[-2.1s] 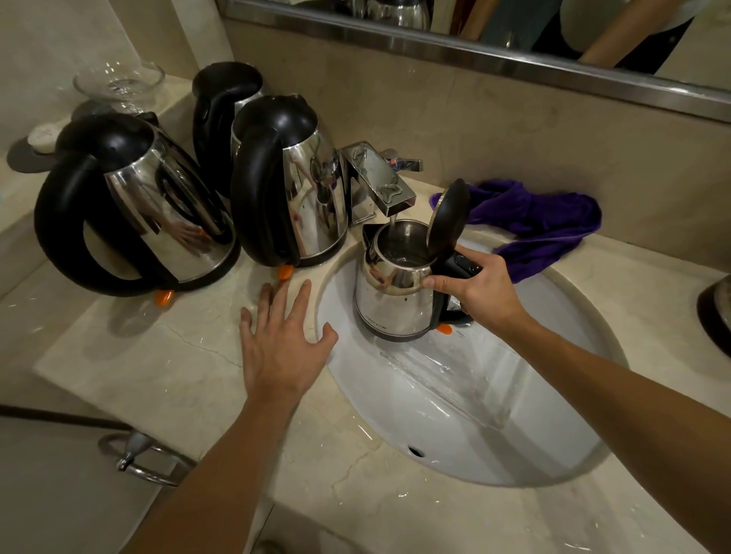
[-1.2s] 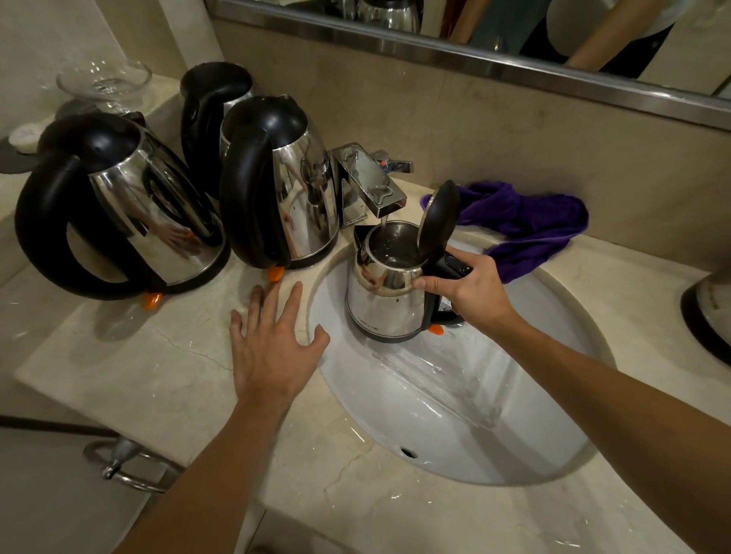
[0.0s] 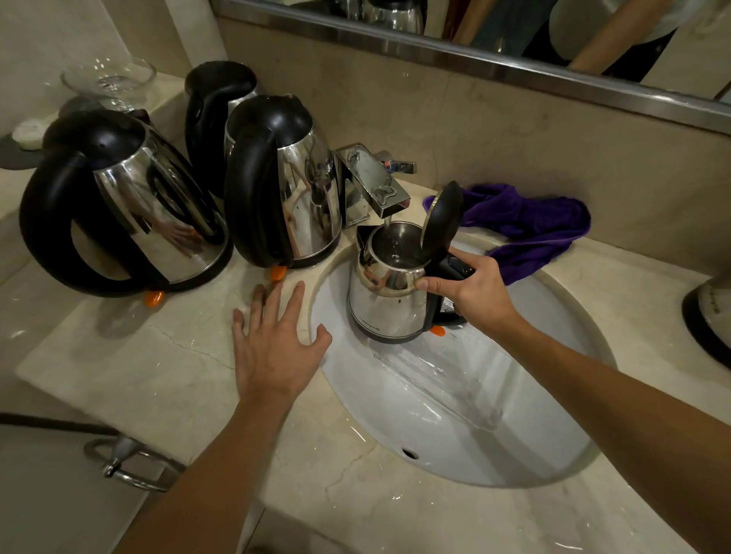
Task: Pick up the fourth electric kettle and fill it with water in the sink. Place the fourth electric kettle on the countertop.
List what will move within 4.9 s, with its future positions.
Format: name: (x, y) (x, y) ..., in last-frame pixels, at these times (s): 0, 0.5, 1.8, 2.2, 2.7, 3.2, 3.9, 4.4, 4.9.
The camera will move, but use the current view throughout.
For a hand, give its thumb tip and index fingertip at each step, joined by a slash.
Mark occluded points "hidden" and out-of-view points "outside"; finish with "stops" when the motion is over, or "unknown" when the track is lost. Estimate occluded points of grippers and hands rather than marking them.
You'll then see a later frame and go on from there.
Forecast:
steel electric kettle with black lid and handle: (395, 282) (396, 283) (396, 281) (398, 282) (399, 282) (446, 303) (419, 332) (237, 362) (227, 348)
left hand: (320, 321)/(294, 276) (321, 322)/(294, 277) (350, 238)/(339, 204) (421, 173)/(423, 150) (428, 151)/(422, 149) (486, 216)/(467, 168) (408, 240)/(400, 260) (205, 282)/(218, 281) (187, 255)/(197, 276)
right hand: (417, 280)/(428, 246) (417, 279)/(431, 244) (418, 283)/(423, 247) (417, 282)/(426, 245) (418, 280)/(431, 244) (459, 318)/(479, 280) (460, 355)/(499, 275) (252, 382)/(290, 307) (205, 368)/(300, 299)

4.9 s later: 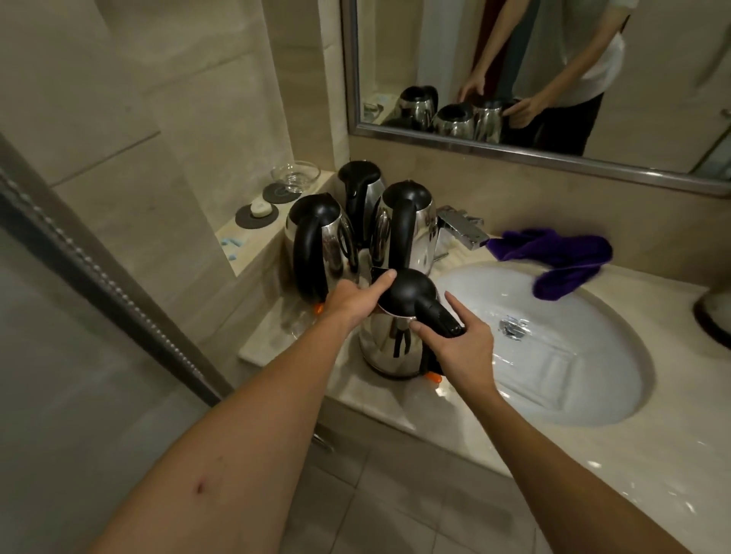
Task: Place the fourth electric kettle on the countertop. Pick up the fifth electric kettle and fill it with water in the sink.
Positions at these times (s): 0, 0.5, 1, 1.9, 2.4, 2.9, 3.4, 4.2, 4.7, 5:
steel electric kettle with black lid and handle: (400, 323) (404, 327) (402, 323) (398, 324) (398, 322) (435, 328) stops
steel electric kettle with black lid and handle: (716, 313) (716, 313) (716, 313) (716, 313) (716, 313) (716, 313) (716, 313) outside outside (681, 261)
left hand: (394, 266)/(371, 285) (403, 290)/(372, 308) (398, 289)/(374, 298) (401, 289)/(375, 287) (407, 283)/(379, 257) (582, 251)/(569, 223) outside outside outside outside
right hand: (408, 324)/(444, 293) (421, 331)/(445, 296) (405, 359)/(426, 311) (381, 352)/(427, 316) (387, 348)/(430, 308) (606, 309)/(628, 264) outside outside outside (727, 235)/outside

